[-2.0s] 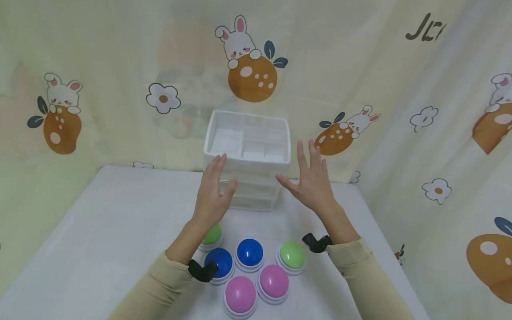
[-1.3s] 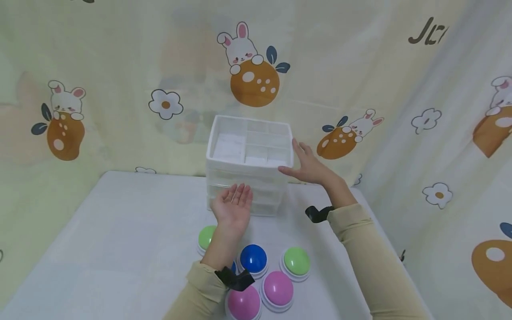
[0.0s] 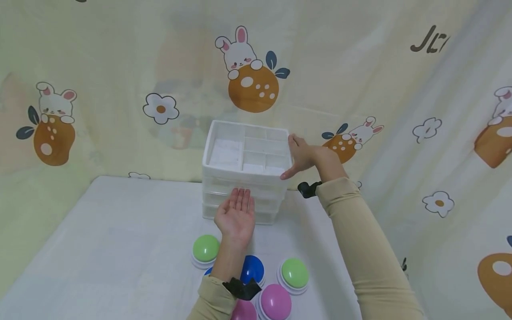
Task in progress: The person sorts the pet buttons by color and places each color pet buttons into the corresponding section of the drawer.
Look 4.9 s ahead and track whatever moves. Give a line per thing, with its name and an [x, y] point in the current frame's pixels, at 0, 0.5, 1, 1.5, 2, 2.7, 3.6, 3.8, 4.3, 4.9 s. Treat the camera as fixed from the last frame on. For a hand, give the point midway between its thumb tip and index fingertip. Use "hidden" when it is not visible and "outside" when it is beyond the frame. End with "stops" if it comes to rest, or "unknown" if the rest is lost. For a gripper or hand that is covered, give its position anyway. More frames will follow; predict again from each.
clear plastic drawer: [243, 185] [243, 185] [243, 185] [243, 185] [244, 185] [243, 188] [243, 193] [242, 194] [243, 196] [243, 199]
left hand: [242, 192] [241, 192] [241, 192] [240, 192] [240, 193] [240, 196] [240, 200] [239, 202] [237, 207] [239, 210]

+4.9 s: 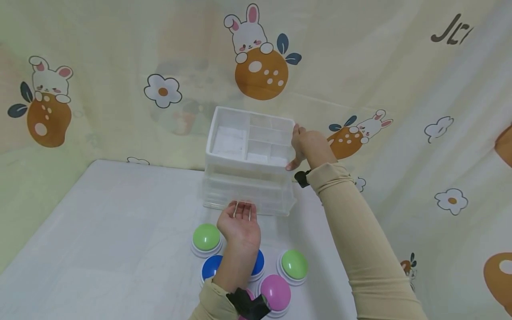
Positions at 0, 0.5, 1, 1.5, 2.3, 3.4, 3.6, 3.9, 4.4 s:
left hand: [243, 201] [246, 210] [246, 204] [247, 202] [246, 208] [225, 246] stops

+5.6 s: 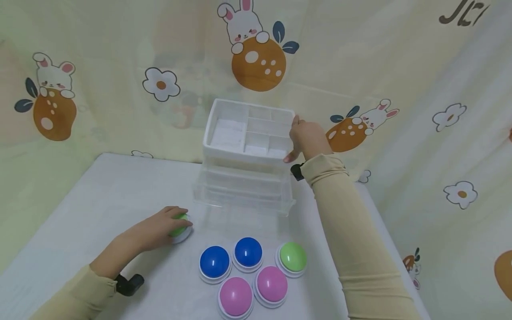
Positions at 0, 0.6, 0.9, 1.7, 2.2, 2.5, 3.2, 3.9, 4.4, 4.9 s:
green pet button: [179, 227] [167, 199] [163, 183] [174, 166] [195, 163] [215, 166] [227, 175] stops
left hand: [193, 231] [184, 204] [182, 188] [191, 172] [212, 170] [229, 175] [242, 181] stops

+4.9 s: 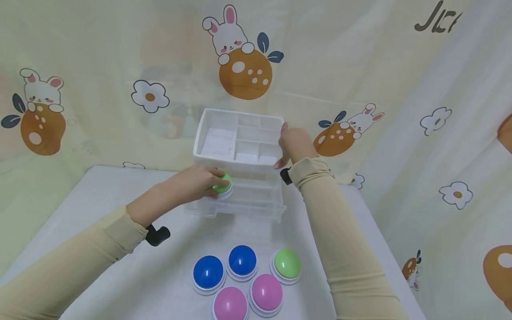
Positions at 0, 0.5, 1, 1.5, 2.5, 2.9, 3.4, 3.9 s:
left hand: [233, 192] [228, 189] [224, 186] [241, 186] [316, 268] [313, 270] [307, 271] [305, 271]

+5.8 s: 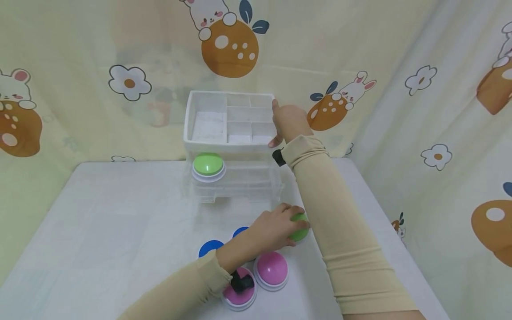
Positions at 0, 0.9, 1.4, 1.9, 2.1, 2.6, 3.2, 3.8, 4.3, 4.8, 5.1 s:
green pet button: [297, 227] [291, 220] [280, 211] [271, 188] [266, 174] [258, 163] [262, 175] [261, 177] [255, 172] stops
left hand: [310, 233] [306, 227] [298, 218] [288, 196] [281, 182] [274, 167] [276, 178] [275, 179] [239, 160] [205, 174] [201, 179]

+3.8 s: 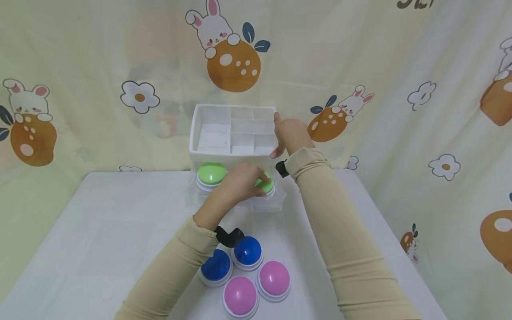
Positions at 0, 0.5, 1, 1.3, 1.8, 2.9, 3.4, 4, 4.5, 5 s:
clear plastic drawer: [236, 188] [236, 188] [236, 188] [236, 188] [235, 186] [236, 180] [233, 172] stops
left hand: [276, 188] [241, 169] [209, 183] [204, 187] [206, 190] [208, 176] [211, 169] [211, 164] [203, 168] [223, 194]

